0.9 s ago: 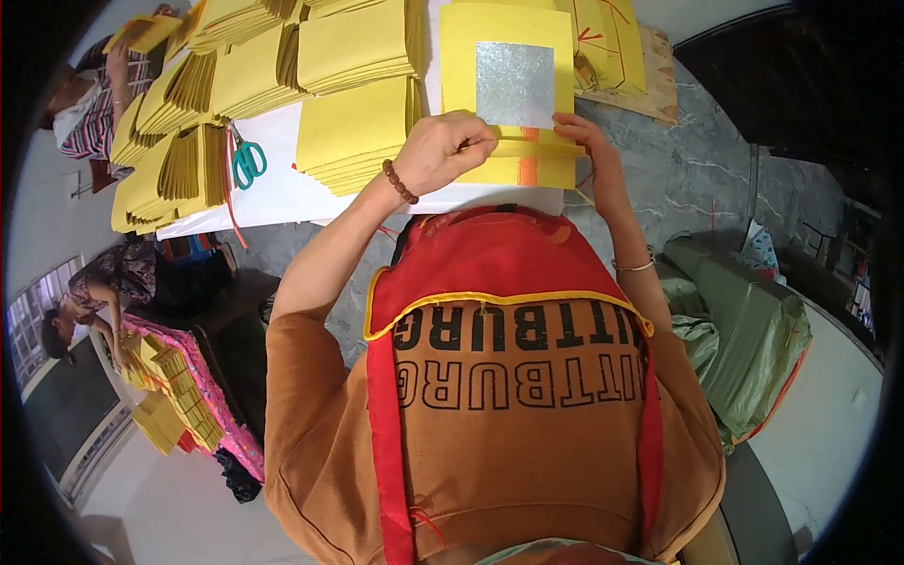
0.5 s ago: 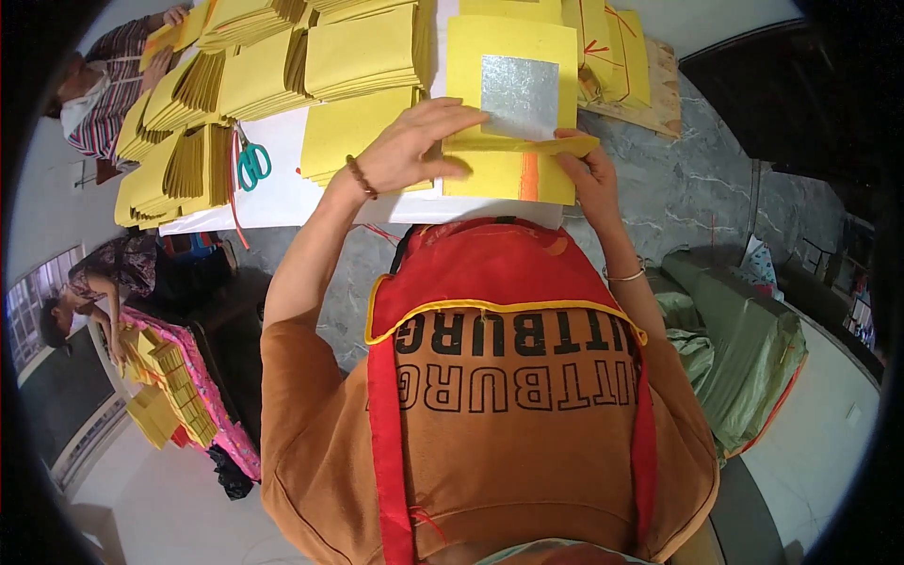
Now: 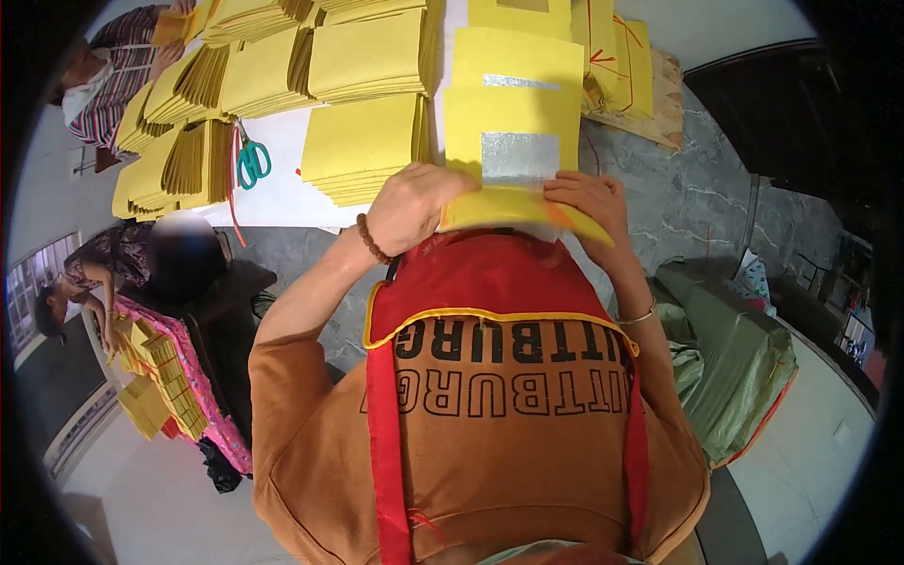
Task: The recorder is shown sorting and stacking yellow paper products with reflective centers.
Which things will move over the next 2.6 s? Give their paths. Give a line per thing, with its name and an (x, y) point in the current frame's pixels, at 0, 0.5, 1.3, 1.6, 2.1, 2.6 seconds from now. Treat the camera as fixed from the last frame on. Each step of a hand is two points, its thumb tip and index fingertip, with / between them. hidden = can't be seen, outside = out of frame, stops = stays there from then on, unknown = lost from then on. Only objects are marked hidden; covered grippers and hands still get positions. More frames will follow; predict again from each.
yellow paper sheets with silver foil square: (514, 158) (511, 138) (515, 138) (510, 138) (512, 139) (516, 131)
left hand: (462, 200)/(472, 179) (461, 138)/(441, 151) (489, 128)/(492, 88) (525, 170)/(542, 131) (530, 191)/(541, 141) (526, 170)/(539, 136)
right hand: (557, 208)/(552, 193) (557, 171)/(565, 137) (555, 168)/(561, 140) (552, 168)/(559, 141) (540, 215)/(546, 173) (635, 173)/(609, 137)

